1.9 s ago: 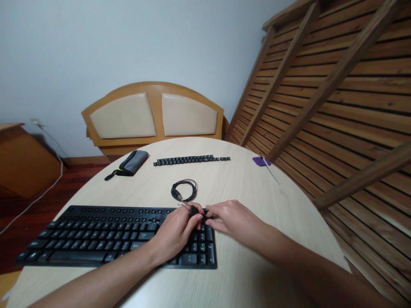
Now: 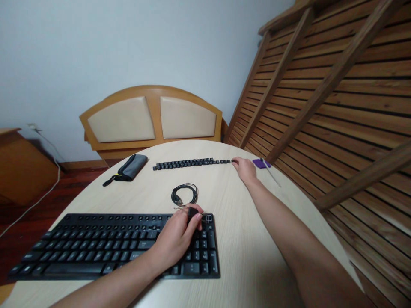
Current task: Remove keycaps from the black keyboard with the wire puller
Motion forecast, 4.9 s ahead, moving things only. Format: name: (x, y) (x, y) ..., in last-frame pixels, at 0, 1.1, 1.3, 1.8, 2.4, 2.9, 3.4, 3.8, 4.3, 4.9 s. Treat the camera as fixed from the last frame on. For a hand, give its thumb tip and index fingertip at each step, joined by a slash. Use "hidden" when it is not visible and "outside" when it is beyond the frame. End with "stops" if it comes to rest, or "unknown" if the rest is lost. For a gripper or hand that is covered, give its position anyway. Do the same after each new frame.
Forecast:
black keyboard: (123, 244) (123, 244) (123, 244) (123, 244) (127, 246) (192, 242) (243, 236) (248, 227) stops
wire keycap puller with black handle: (193, 213) (192, 212) (192, 213) (187, 208) (162, 187) (162, 186) (168, 186) (170, 191) (175, 197) (175, 195)
left hand: (199, 212)/(202, 218) (200, 213)/(202, 216) (200, 213)/(202, 216) (195, 207)/(199, 208) (172, 183)/(176, 185) (172, 183)/(177, 186) (176, 186)/(181, 188) (178, 192)/(183, 197) (179, 201)/(178, 215) (176, 199)/(170, 219)
right hand: (233, 163)/(233, 160) (235, 163)/(234, 163) (235, 163)/(233, 163) (227, 172)/(226, 172) (192, 266)/(189, 250) (243, 237)/(254, 242) (270, 209)/(287, 219) (236, 281)/(213, 224) (193, 219)/(190, 198) (171, 207)/(175, 204)

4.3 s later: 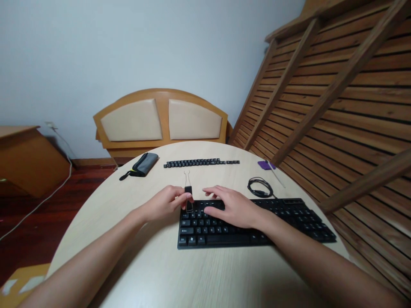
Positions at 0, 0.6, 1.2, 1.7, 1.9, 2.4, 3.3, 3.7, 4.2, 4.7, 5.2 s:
wire keycap puller with black handle: (188, 191) (188, 190) (190, 192) (189, 198) (187, 199) (188, 200) (189, 200) (192, 193) (198, 184) stops
wide black keycap: hidden hidden hidden hidden hidden hidden (182, 210) (184, 206) (175, 187) (167, 170) (166, 169)
left hand: (192, 194)/(190, 207) (189, 193)/(183, 211) (184, 205)/(186, 208) (185, 218)/(180, 213) (185, 219)/(180, 213) (187, 218)/(180, 215) (189, 218)/(182, 219) (189, 217)/(180, 221) (176, 189)/(176, 187) (168, 172)/(165, 171) (165, 170)/(163, 167)
right hand: (205, 210)/(202, 192) (185, 199)/(188, 197) (185, 199)/(187, 191) (185, 203)/(181, 201) (184, 206)/(179, 204) (181, 207)/(180, 209) (182, 208)/(181, 214) (185, 199)/(185, 203) (190, 188)/(190, 189) stops

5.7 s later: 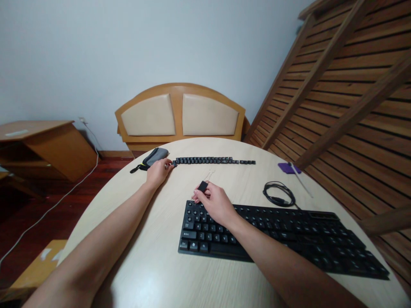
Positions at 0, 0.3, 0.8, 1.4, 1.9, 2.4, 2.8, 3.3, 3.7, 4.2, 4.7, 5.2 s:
wire keycap puller with black handle: (203, 187) (202, 187) (202, 189) (202, 181) (204, 193) (203, 197) (202, 199) (203, 196) (204, 195) (204, 195) (204, 194) (197, 202)
left hand: (173, 166)/(172, 164) (174, 166)/(172, 163) (193, 186)/(192, 188) (193, 206)/(196, 201) (192, 213)/(196, 198) (198, 216)/(198, 207) (198, 216)/(196, 213) (199, 217)/(198, 209) (199, 217)/(200, 209) (200, 217)/(201, 210) (199, 217)/(200, 212) (199, 216)/(197, 211)
right hand: (194, 191)/(194, 193) (194, 190)/(194, 193) (194, 194)/(196, 191) (195, 185)/(197, 183) (196, 199)/(195, 197) (195, 203)/(191, 201) (195, 205)/(193, 200) (197, 200)/(193, 202) (196, 202)/(193, 201) (197, 200)/(195, 201) (197, 199)/(196, 200) (192, 207)/(195, 210)

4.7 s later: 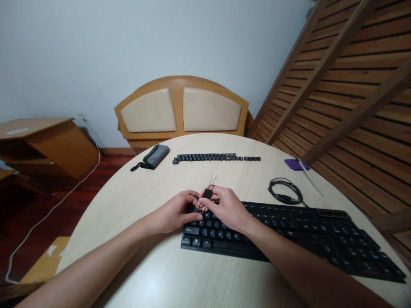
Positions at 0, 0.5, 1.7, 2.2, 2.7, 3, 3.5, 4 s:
wire keycap puller with black handle: (207, 193) (200, 201) (207, 193) (205, 194) (199, 205) (204, 196) (211, 188) (213, 185)
black keycap: hidden hidden hidden hidden hidden (200, 211) (202, 204) (202, 201)
left hand: (203, 217)/(203, 211) (202, 216)/(200, 210) (198, 219)/(202, 204) (198, 219)/(203, 202) (198, 221)/(202, 207) (198, 220)/(203, 203) (202, 206)/(202, 203) (203, 205)/(202, 196)
right hand: (200, 198)/(199, 200) (195, 207)/(198, 210) (198, 198)/(198, 199) (198, 201)/(197, 202) (194, 211)/(199, 211) (198, 201)/(200, 205) (203, 192)/(202, 197) (202, 190)/(203, 195)

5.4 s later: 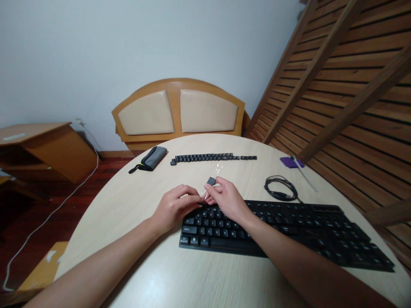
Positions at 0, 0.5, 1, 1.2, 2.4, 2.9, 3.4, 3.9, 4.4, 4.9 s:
wire keycap puller with black handle: (211, 182) (209, 183) (209, 183) (208, 184) (208, 183) (209, 191) (211, 192) (207, 199) (207, 202) (215, 187)
black keycap: (202, 203) (184, 163) (179, 163) stops
left hand: (198, 204)/(205, 201) (184, 165)/(185, 163) (179, 164)/(180, 161) (178, 164)/(179, 161) (199, 204)/(200, 200) (198, 204)/(201, 199) stops
right hand: (202, 184)/(207, 190) (202, 185)/(204, 188) (202, 187)/(203, 188) (202, 187)/(203, 189) (202, 186)/(204, 189) (203, 195)/(209, 199) (205, 196)/(207, 200) (204, 204)/(206, 207) (203, 206)/(208, 210) (209, 190)/(211, 197)

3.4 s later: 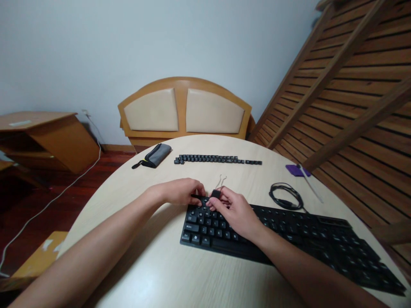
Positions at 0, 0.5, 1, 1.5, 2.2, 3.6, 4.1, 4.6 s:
wire keycap puller with black handle: (216, 195) (211, 202) (211, 204) (219, 190) (232, 181) stops
black keycap: hidden hidden hidden (210, 205) (215, 192) (217, 193) (217, 195) (185, 161)
left hand: (200, 205)/(205, 200) (200, 205)/(205, 200) (200, 205)/(205, 201) (200, 205)/(206, 200) (216, 198)/(215, 193) (218, 196)/(222, 193) (217, 197)/(223, 197) (191, 161)/(192, 158)
right hand: (210, 199)/(211, 202) (207, 206)/(209, 210) (206, 208)/(210, 212) (213, 193)/(215, 200) (224, 180)/(219, 186) stops

